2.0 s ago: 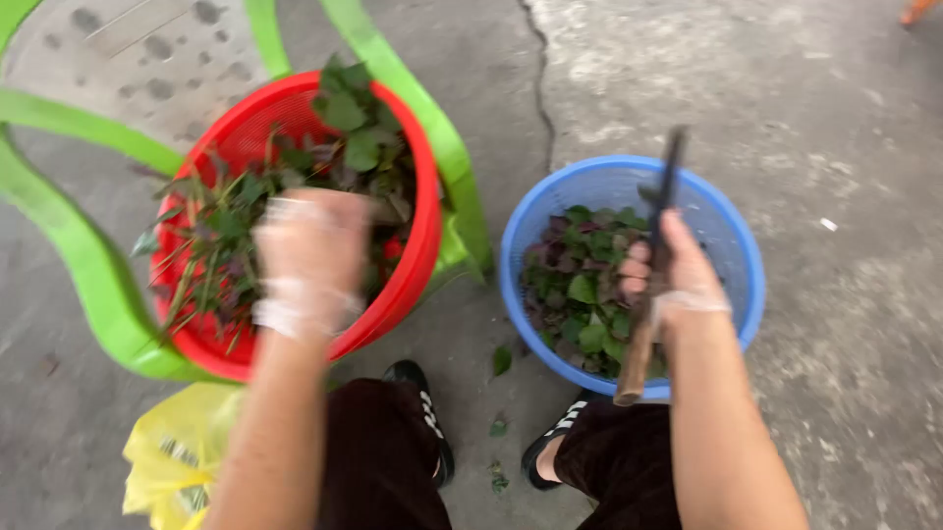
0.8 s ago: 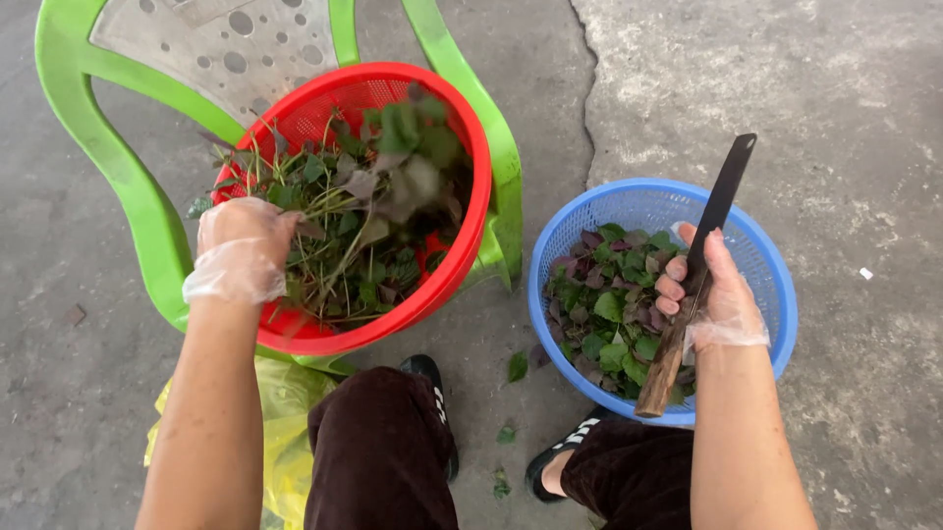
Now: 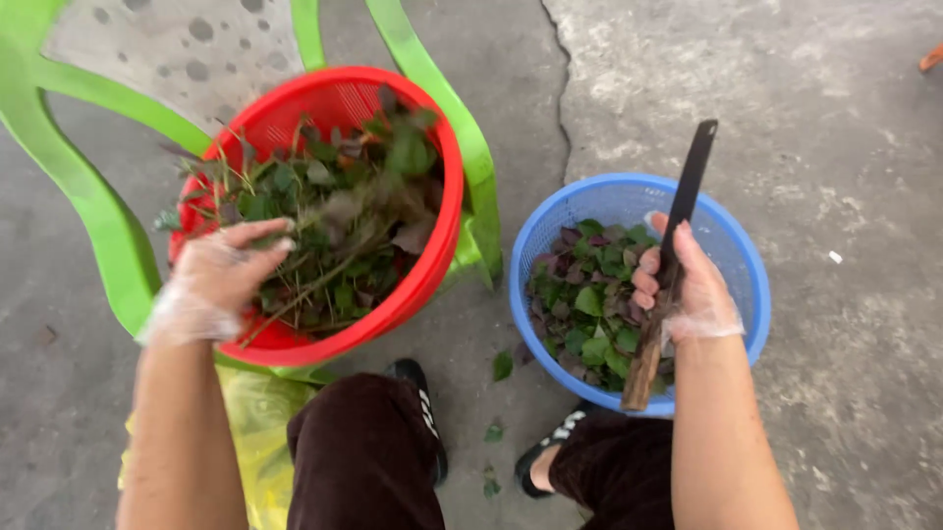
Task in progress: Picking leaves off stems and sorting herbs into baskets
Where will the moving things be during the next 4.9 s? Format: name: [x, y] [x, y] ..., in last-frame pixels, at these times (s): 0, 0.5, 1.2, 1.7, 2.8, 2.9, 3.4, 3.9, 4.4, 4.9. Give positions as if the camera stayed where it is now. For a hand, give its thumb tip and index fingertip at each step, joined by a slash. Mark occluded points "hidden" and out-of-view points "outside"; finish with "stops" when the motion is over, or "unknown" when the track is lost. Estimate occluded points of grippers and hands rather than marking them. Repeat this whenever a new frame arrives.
dark knife with wooden handle: [670, 265] [686, 266] [677, 279] [666, 268] [635, 279] [630, 279] [642, 283] [671, 282] [721, 289] [684, 298]
forked leafy herb stem: [354, 199] [361, 116] [601, 208] [607, 220] [580, 245] [575, 252] [580, 258] [575, 255] hidden hidden
left hand: [281, 253]/[282, 229] [350, 212]/[347, 203] [548, 256]/[546, 259] [545, 266]/[544, 273] [521, 281]/[530, 261] [524, 288]/[535, 266] [525, 291]/[540, 271] [525, 286]/[541, 265] [447, 258]/[460, 235] [337, 283]/[328, 293]
right hand: [684, 228]/[660, 219] [733, 228]/[675, 203] [705, 263]/[651, 237] [697, 267]/[662, 302] [644, 301]/[640, 218] [628, 294]/[640, 219] [629, 259]/[640, 216] [687, 247]/[645, 242] [741, 242]/[717, 251] [717, 246]/[668, 240]

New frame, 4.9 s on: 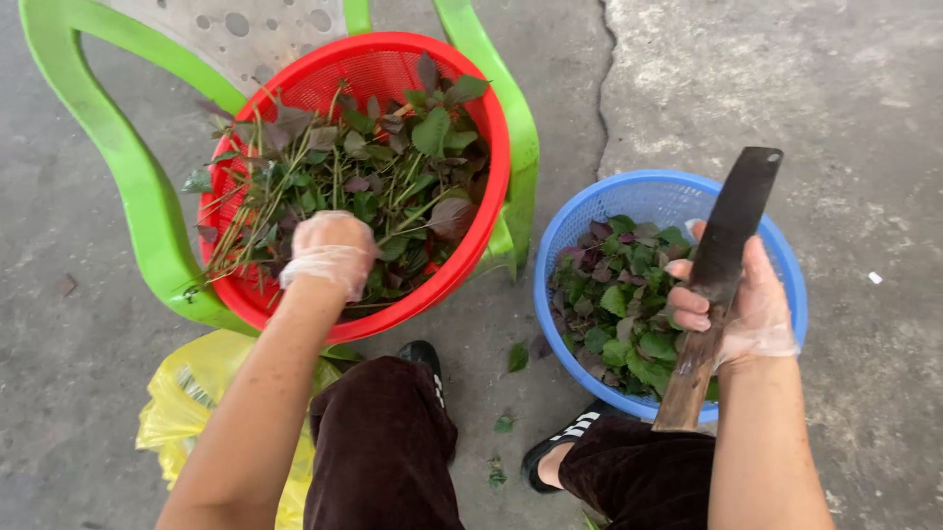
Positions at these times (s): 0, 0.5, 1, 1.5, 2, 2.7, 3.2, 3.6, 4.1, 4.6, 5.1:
dark knife with wooden handle: [715, 289] [754, 265] [660, 264] [723, 280] [743, 263] [685, 283] [670, 279] [727, 289] [712, 298] [710, 296] [698, 270]
slender herb stem with dark leaves: hidden [422, 56] [649, 181] [617, 194] [637, 238] [629, 248] [623, 242] [475, 182] hidden hidden hidden
small leafy herb sprig: hidden hidden hidden hidden hidden hidden hidden hidden hidden outside [600, 143]
left hand: [357, 244]/[347, 253] [374, 170]/[375, 148] [578, 253]/[577, 240] [562, 247]/[563, 237] [563, 271]/[571, 262] [565, 275]/[570, 270] [591, 259]/[593, 255] [454, 175]/[455, 177] [411, 188]/[399, 194] [316, 44]/[318, 42] [545, 174]/[553, 171]
right hand: [758, 238]/[705, 228] [782, 243]/[744, 206] [676, 267]/[649, 219] [747, 228]/[706, 281] [785, 234]/[716, 268] [695, 234]/[676, 282] [702, 266]/[655, 289] [763, 240]/[725, 249] [748, 251]/[709, 244] [748, 239]/[701, 237] [746, 292]/[665, 280]

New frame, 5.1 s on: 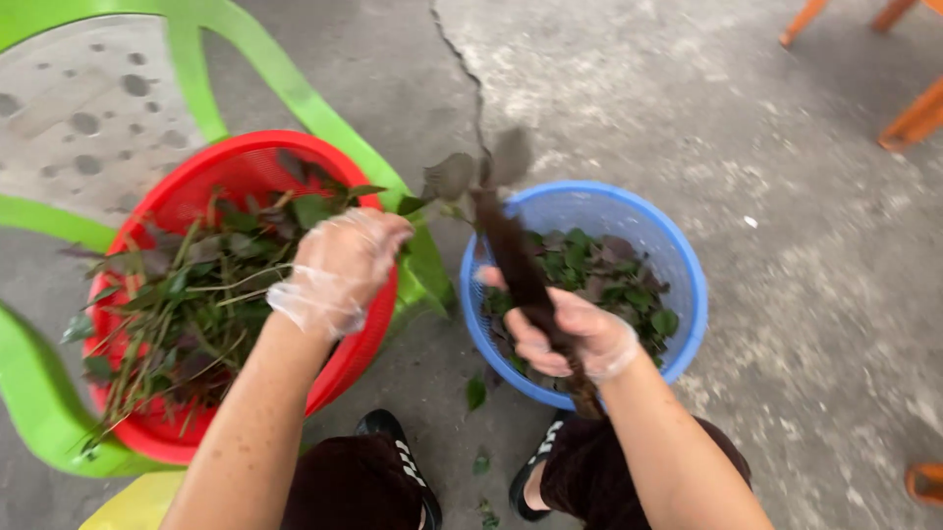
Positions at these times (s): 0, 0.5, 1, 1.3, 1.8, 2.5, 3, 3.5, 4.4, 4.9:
dark knife with wooden handle: [530, 297] [555, 275] [600, 281] [592, 283] [603, 277] [601, 275] [601, 275] [601, 274] [554, 308] [527, 292]
small leafy herb sprig: [439, 199] [520, 270] hidden hidden hidden hidden hidden hidden hidden hidden
clump of leafy herb stems: hidden hidden hidden hidden [269, 205] [280, 253] hidden hidden hidden hidden
long herb stem with green and purple leaves: hidden hidden hidden hidden hidden hidden [253, 216] [184, 170] [507, 233] [509, 237]
left hand: [398, 240]/[408, 233] [477, 285]/[474, 289] [276, 281]/[275, 288] [260, 278]/[252, 289] [255, 257]/[243, 248] [265, 314]/[262, 317] [207, 276]/[197, 278] [202, 236]/[185, 227] [484, 288]/[478, 278] [487, 280]/[485, 275]
right hand: [567, 308]/[512, 312] [571, 287]/[526, 245] [610, 222]/[601, 255] [603, 225]/[588, 251] [616, 228]/[593, 242] [610, 232]/[588, 238] [611, 233]/[588, 234] [620, 229]/[587, 225] [545, 302]/[518, 253] [501, 297]/[519, 246]

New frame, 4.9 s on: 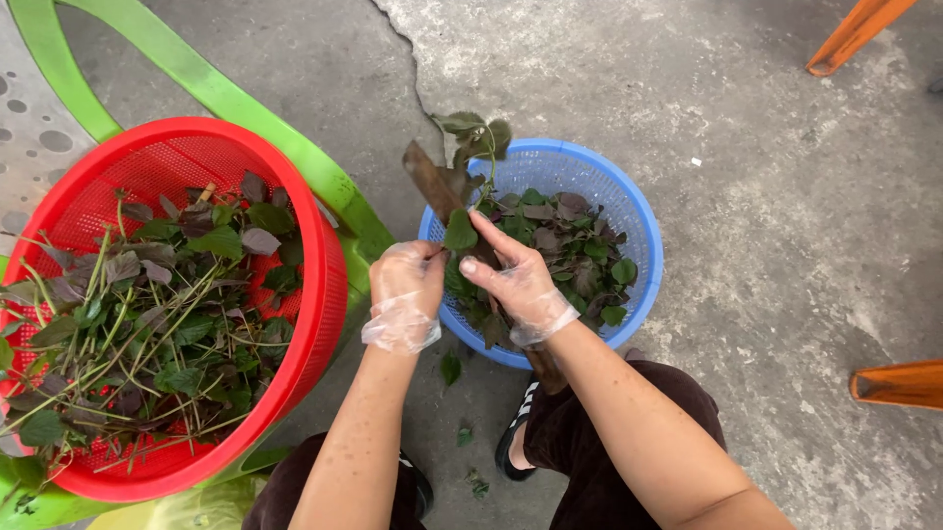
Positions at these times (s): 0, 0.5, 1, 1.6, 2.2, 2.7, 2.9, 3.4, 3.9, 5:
dark knife with wooden handle: [483, 265] [513, 288] [538, 230] [519, 261] [553, 241] [558, 274] [526, 252] [569, 231] [496, 286] [494, 285]
long herb stem with green and purple leaves: [464, 206] [468, 211] [471, 227] [455, 232] [464, 266] [454, 271] [440, 265] [266, 171] [470, 193] [478, 247]
left hand: [445, 255]/[443, 250] [436, 257]/[437, 254] [434, 270]/[436, 263] [436, 269]/[425, 264] [414, 301]/[421, 287] [399, 300]/[405, 293] [405, 294]/[407, 290] [263, 213]/[255, 209] [449, 201]/[444, 197] [477, 258]/[472, 262]
right hand: [456, 273]/[471, 216] [491, 261]/[486, 223] [523, 203]/[530, 190] [517, 233]/[499, 204] [570, 217]/[518, 226] [538, 274]/[505, 235] [512, 248]/[532, 235] [573, 210]/[548, 183] [482, 289]/[478, 261] [504, 281]/[501, 285]

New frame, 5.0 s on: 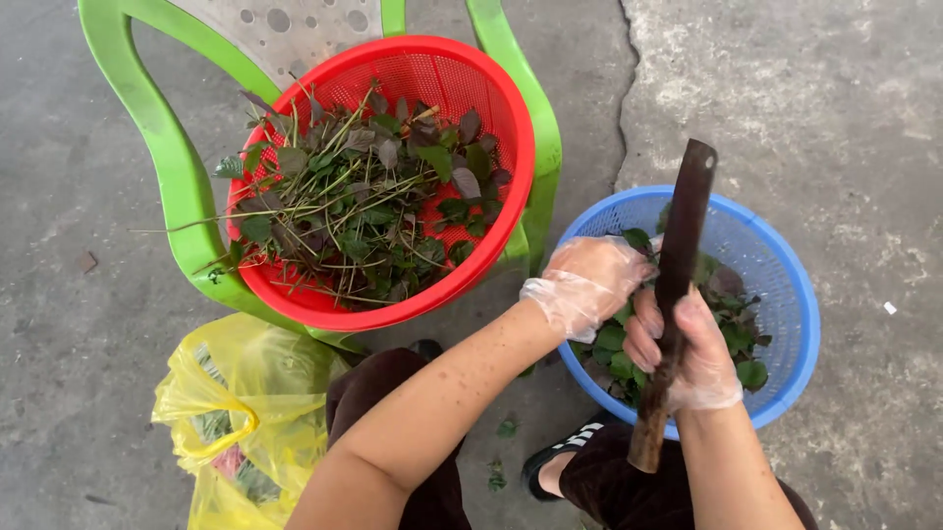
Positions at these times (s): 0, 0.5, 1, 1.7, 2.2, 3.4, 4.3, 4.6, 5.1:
dark knife with wooden handle: [670, 305] [719, 303] [713, 300] [823, 261] [695, 272] [762, 266] [682, 281] [745, 286] [683, 288]
branching leafy herb stem: hidden hidden [382, 115] [634, 179] [667, 232] [616, 244] [612, 238] [596, 246] [626, 249]
left hand: [646, 274]/[633, 276] [390, 209]/[357, 167] [314, 146]/[310, 149] [548, 225]/[537, 227] [592, 252]/[559, 271] [559, 238]/[549, 256] [551, 228]/[543, 247] [553, 231]/[541, 240] [581, 265]/[575, 266]
right hand: [688, 305]/[674, 308] [740, 262]/[717, 261] [736, 275]/[707, 244] [912, 254]/[793, 252] [725, 266]/[667, 237] [795, 239]/[779, 209] [675, 258]/[691, 233] [775, 250]/[759, 234] [712, 253]/[679, 298]

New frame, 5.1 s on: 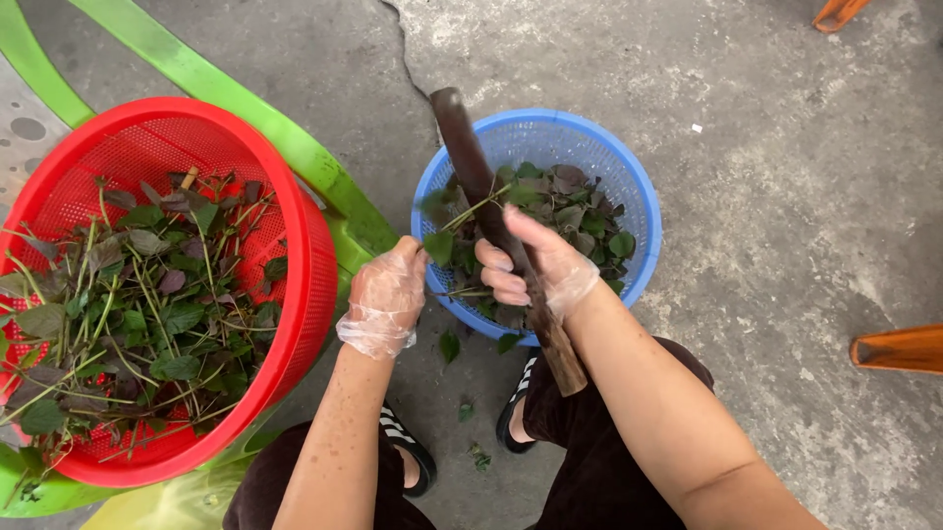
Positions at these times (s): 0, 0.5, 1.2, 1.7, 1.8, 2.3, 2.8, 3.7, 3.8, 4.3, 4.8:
dark knife with wooden handle: [505, 241] [565, 204] [476, 251] [545, 245] [526, 254] [560, 237] [570, 235] [574, 226] [575, 226] [577, 220] [573, 229]
branching leafy herb stem: [457, 221] [413, 234] [426, 226] [436, 203] [451, 220] [398, 230] hidden hidden hidden hidden hidden
tangled bunch of herb stems: hidden hidden hidden hidden hidden hidden [92, 297] [91, 295] [78, 290] [128, 270] [101, 218]
left hand: [421, 256]/[420, 259] [377, 233]/[378, 244] [406, 252]/[406, 240] [410, 233]/[427, 246] [429, 242]/[441, 254] [349, 250]/[357, 248] [235, 288]/[191, 271] [142, 304]/[125, 305] [111, 302]/[45, 277] [152, 297]/[146, 270] [103, 263]/[67, 213]
right hand: [513, 199]/[507, 252] [577, 159]/[560, 217] [453, 270]/[457, 204] [573, 208]/[497, 201] [551, 219]/[472, 210] [568, 179]/[551, 184] [580, 177]/[557, 184] [583, 171]/[561, 173] stops

